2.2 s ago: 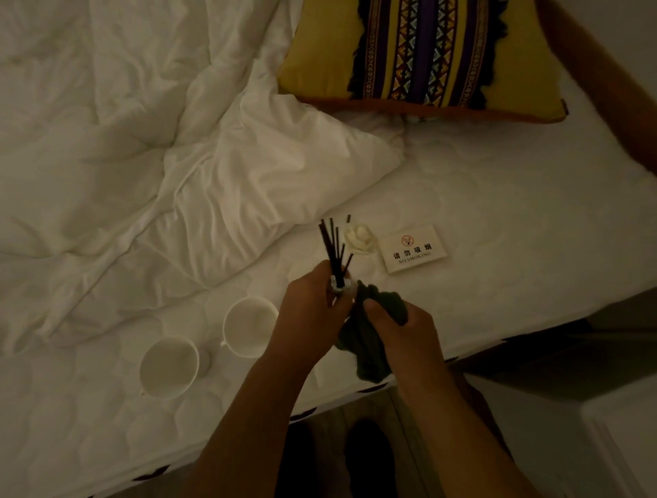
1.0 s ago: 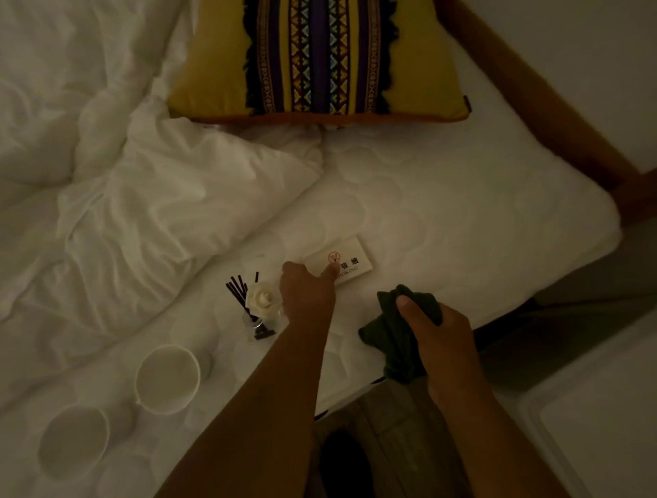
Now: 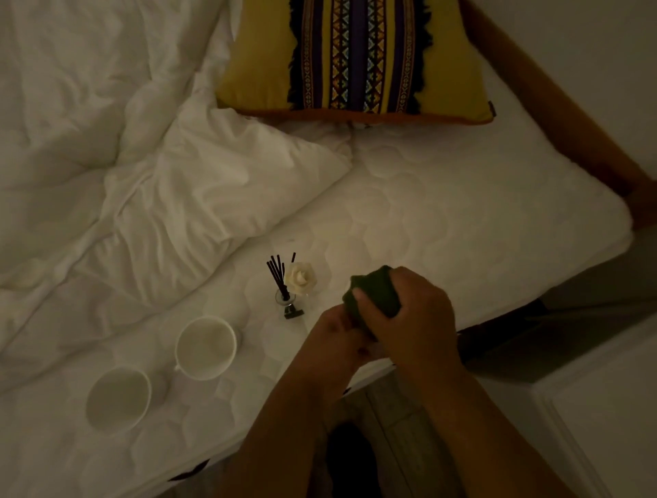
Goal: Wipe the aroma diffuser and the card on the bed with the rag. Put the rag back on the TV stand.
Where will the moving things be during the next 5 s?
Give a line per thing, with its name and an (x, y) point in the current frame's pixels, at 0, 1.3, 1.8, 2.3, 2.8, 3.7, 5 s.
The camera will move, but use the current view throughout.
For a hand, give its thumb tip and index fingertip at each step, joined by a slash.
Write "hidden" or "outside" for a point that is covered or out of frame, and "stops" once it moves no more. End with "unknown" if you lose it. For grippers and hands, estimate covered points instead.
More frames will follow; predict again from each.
white no-smoking card: hidden (364, 269) (357, 257) stops
dark green rag: (374, 296) (412, 380) outside hidden hidden hidden hidden
left hand: (375, 332)/(390, 317) (358, 292)/(340, 256) unknown
right hand: (356, 286)/(376, 291) (392, 363)/(407, 345) outside/(162, 386) unknown

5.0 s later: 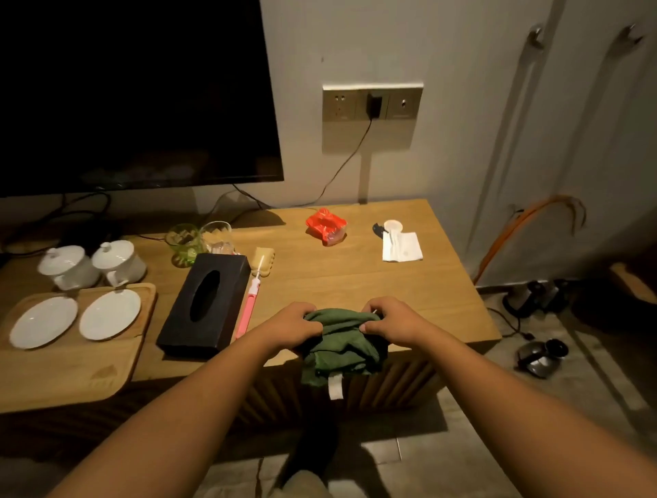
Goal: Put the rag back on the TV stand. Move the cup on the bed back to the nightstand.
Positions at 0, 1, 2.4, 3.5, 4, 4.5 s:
dark green rag: (342, 346) (331, 306) hidden hidden hidden hidden
left hand: (317, 329)/(318, 329) (412, 379)/(419, 370) unknown
right hand: (361, 327)/(367, 325) (422, 392)/(431, 397) unknown

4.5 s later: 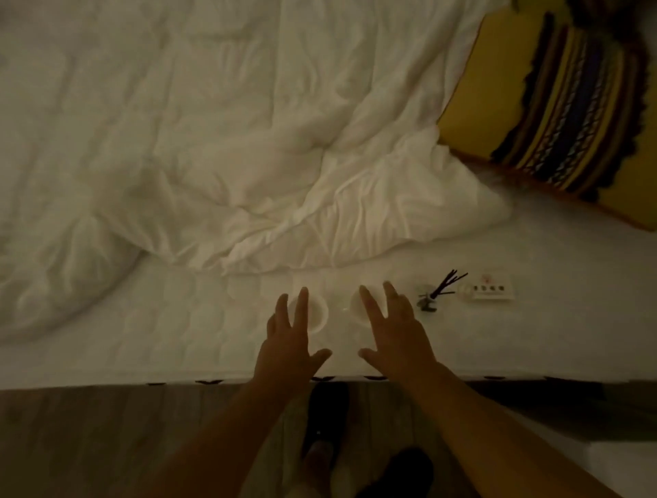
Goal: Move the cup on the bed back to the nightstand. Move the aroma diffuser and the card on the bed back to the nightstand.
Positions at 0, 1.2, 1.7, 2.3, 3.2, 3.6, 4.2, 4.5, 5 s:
reed aroma diffuser with white flower: (435, 294) (435, 294) (435, 294) (435, 294) (427, 290) (447, 290) outside outside outside
white no-smoking card: (490, 285) (490, 285) (490, 285) (490, 285) (479, 283) (495, 314) outside outside outside
white cup: (311, 312) outside outside outside stops
white cup: (365, 306) outside outside outside stops
left hand: (332, 349)/(302, 286) outside outside outside (431, 311)/(428, 280) (454, 316)/(449, 289) outside outside outside
right hand: (356, 347)/(368, 283) outside outside outside (479, 287)/(511, 255) (497, 314)/(513, 312) outside outside outside

